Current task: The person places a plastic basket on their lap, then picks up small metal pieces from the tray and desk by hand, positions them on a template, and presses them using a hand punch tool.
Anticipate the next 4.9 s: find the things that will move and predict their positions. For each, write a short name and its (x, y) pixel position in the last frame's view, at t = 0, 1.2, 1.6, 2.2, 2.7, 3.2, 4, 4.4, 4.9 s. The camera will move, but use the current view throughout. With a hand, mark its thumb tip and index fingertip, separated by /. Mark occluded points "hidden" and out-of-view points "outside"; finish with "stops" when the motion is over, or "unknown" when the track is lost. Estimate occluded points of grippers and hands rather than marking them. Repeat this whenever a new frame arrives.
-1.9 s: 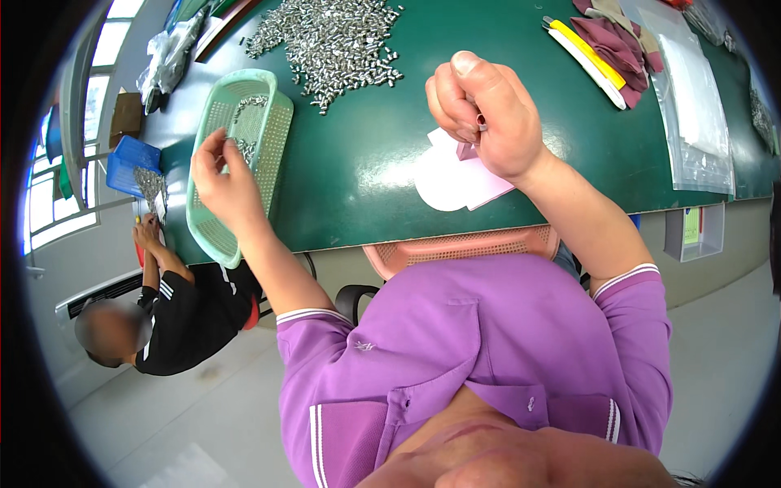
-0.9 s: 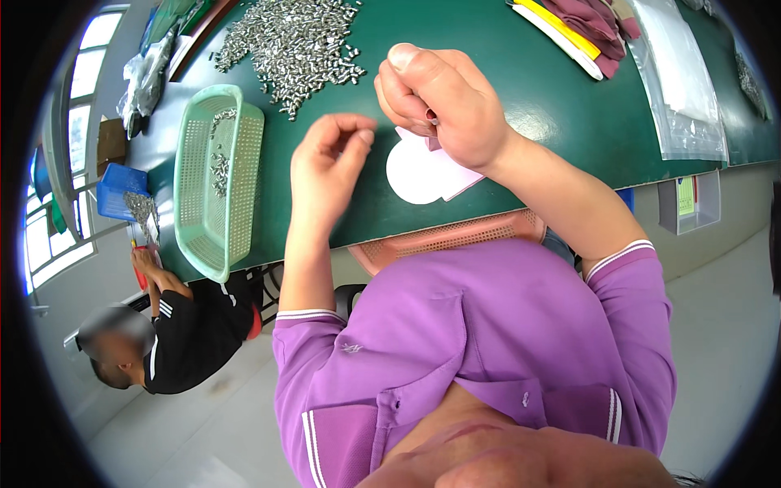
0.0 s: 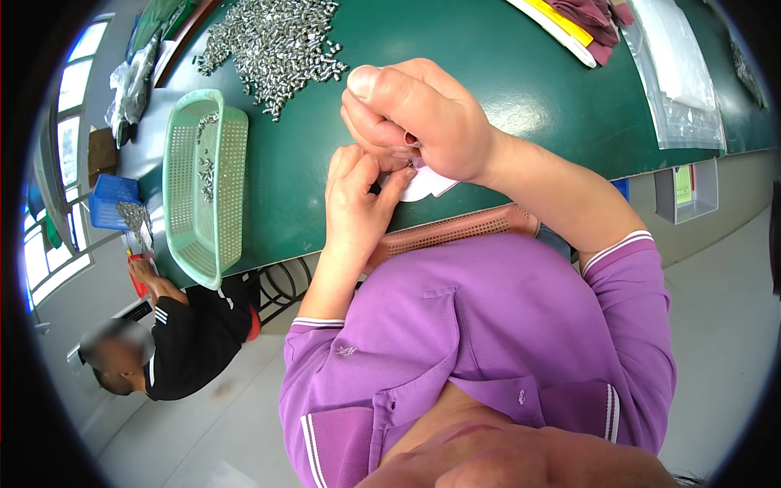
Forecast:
metal hand punch tool: (414, 145) (418, 120) (413, 122) (418, 118) (417, 123) (419, 116) (418, 123) (413, 131) (412, 137)
small silver metal piece: (410, 168) (353, 157) (349, 158) hidden hidden hidden hidden hidden hidden
left hand: (405, 175)/(397, 166) (343, 161)/(352, 146) (344, 164)/(344, 141) (275, 107)/(268, 98) (316, 95)/(308, 94) (401, 176)/(406, 164) (402, 168)/(390, 148) (401, 171)/(395, 161) (403, 170)/(400, 163)
right hand: (358, 74)/(412, 140) (388, 33)/(418, 109) (383, 38)/(416, 109) (389, 34)/(422, 108) (380, 45)/(413, 112) (377, 36)/(411, 106) (372, 43)/(417, 112) (359, 57)/(412, 121) (354, 72)/(408, 131)

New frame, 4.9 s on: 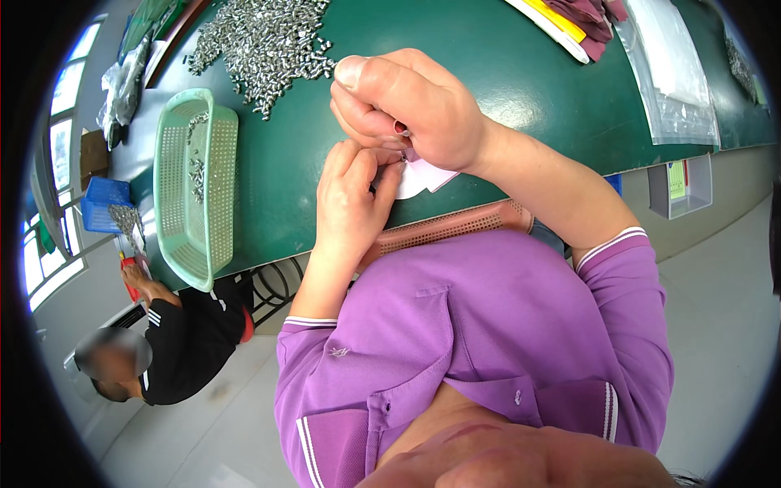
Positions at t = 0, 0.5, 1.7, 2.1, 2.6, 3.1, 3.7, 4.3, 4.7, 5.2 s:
metal hand punch tool: (404, 133) (398, 144) (407, 120) (407, 120) (408, 122) (407, 122) (431, 132) (434, 130) (433, 133) (437, 154)
small silver metal piece: (404, 159) (405, 160) (351, 153) hidden hidden hidden hidden hidden hidden hidden
left hand: (395, 167)/(392, 160) (398, 165)/(390, 158) (341, 157)/(344, 145) (178, 175)/(172, 170) (295, 88)/(286, 90) (286, 98)/(281, 97) (404, 177)/(398, 155) (398, 175)/(394, 168) (403, 177)/(398, 171) (403, 180)/(398, 173)
right hand: (345, 67)/(400, 127) (350, 74)/(401, 135) (372, 37)/(406, 106) (370, 38)/(406, 109) (363, 50)/(403, 112) (366, 43)/(407, 107) (385, 62)/(431, 124) (389, 57)/(436, 121) (387, 56)/(436, 124) (381, 93)/(429, 149)

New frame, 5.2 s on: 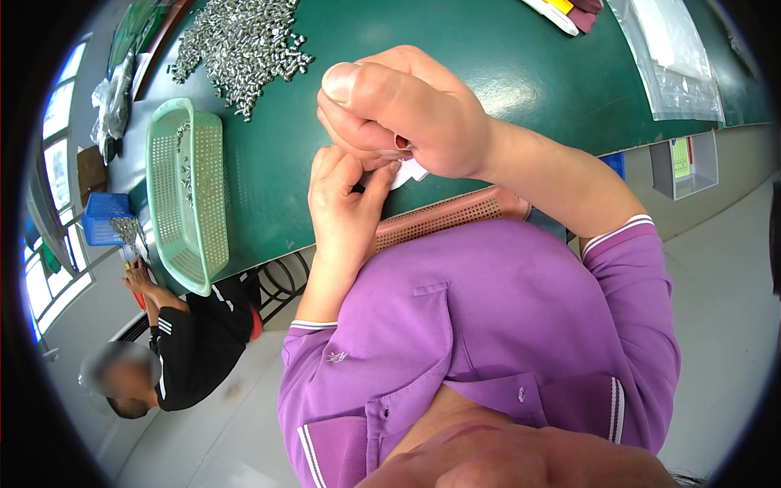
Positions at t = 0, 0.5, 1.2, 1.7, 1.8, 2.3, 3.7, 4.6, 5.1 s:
metal hand punch tool: (403, 145) (374, 168) (412, 99) (415, 93) (416, 94) (419, 97) (416, 118) (404, 145) (409, 151)
small silver metal piece: (398, 162) (383, 161) (359, 159) (302, 155) (245, 155) hidden hidden hidden hidden
left hand: (389, 170)/(382, 164) (388, 172)/(381, 163) (355, 163)/(354, 148) (300, 160)/(295, 146) (239, 160)/(234, 152) (262, 101)/(253, 95) (393, 171)/(382, 160) (394, 168)/(390, 151) (389, 167)/(387, 148)
right hand: (332, 87)/(397, 140) (310, 103)/(374, 155) (375, 8)/(411, 87) (387, 3)/(418, 85) unknown

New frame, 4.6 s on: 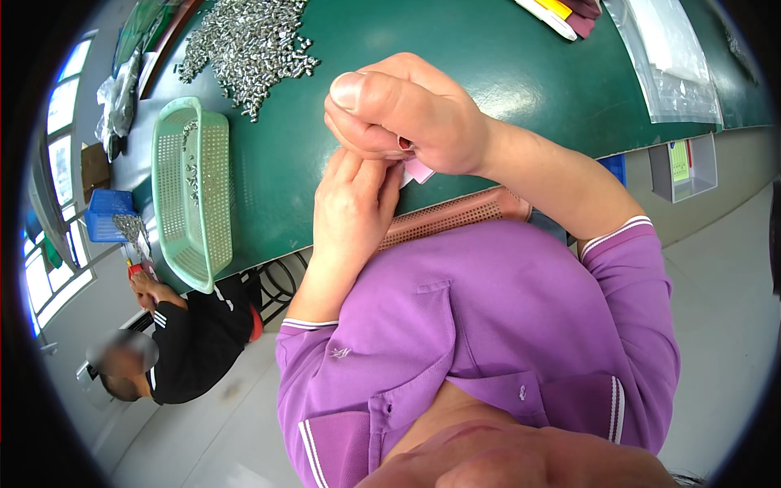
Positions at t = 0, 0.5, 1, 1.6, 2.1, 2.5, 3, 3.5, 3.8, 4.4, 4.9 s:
metal hand punch tool: (405, 145) (409, 150) (399, 162) (413, 115) (408, 118) (409, 119) (406, 117) (409, 116) (412, 124) (416, 138) (412, 144)
small silver metal piece: hidden hidden hidden (360, 156) (332, 156) hidden hidden hidden hidden hidden hidden
small silver metal piece: hidden hidden hidden hidden hidden hidden hidden (346, 132) (395, 162) (403, 159) (404, 162)
left hand: (396, 170)/(392, 153) (391, 169)/(390, 150) (393, 171)/(388, 159) (356, 160)/(348, 163) (319, 161)/(325, 151) (168, 179)/(162, 176) (269, 94)/(261, 96) (341, 137)/(334, 133) (391, 168)/(384, 164) stops
right hand: (338, 85)/(404, 142) (341, 87)/(407, 145) (336, 101)/(396, 155) (368, 36)/(413, 105) (377, 29)/(421, 104) (376, 39)/(422, 104) (372, 39)/(417, 102) (373, 28)/(418, 104) (361, 49)/(415, 115) (353, 73)/(415, 132) (346, 84)/(405, 140)

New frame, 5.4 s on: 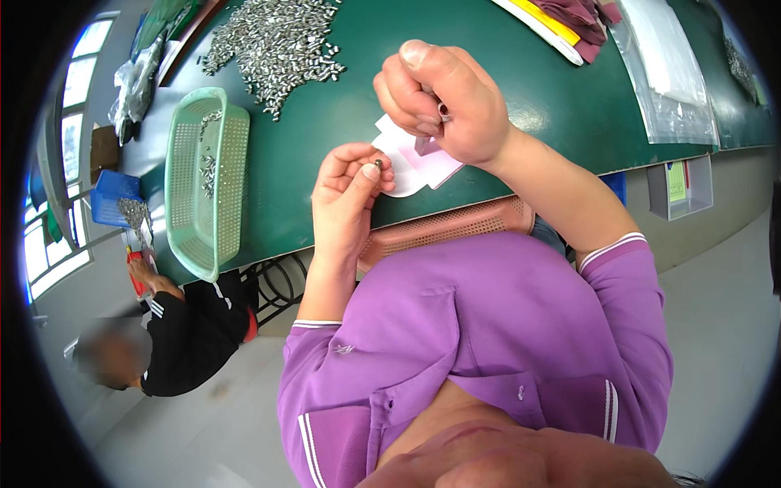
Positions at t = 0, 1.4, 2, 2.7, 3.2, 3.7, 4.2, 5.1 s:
small silver metal piece: hidden hidden hidden (390, 160) (396, 162) (403, 163) (402, 162) (417, 173)
left hand: (374, 165)/(372, 154) (299, 88)/(296, 83) (390, 172)/(400, 160) (390, 169)/(378, 161) (396, 171)/(397, 163) (401, 173)/(393, 165) (399, 169)/(396, 163) (411, 177)/(406, 173)

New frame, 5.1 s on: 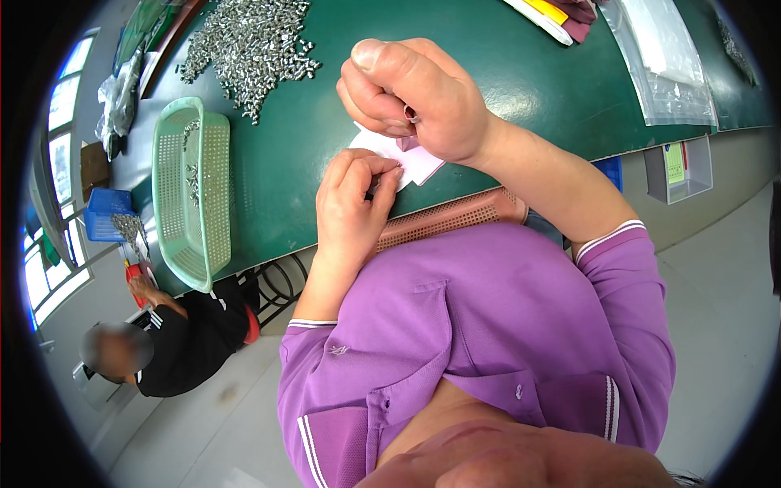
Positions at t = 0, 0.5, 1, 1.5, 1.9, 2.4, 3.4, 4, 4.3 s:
metal hand punch tool: (410, 122) (411, 139) (411, 156) (412, 134) (404, 121) (399, 124) (397, 122) (404, 123) (406, 138)
small silver metal piece: (400, 167) (401, 166) (396, 165) (390, 165) (362, 168) (338, 166) hidden hidden hidden
left hand: (395, 172)/(388, 168) (393, 175)/(386, 169) (393, 175)/(385, 164) (385, 171)/(380, 166) (361, 172)/(353, 163) (328, 171)/(331, 160) (276, 86)/(269, 87) (378, 165)/(372, 163) (392, 171)/(386, 168)

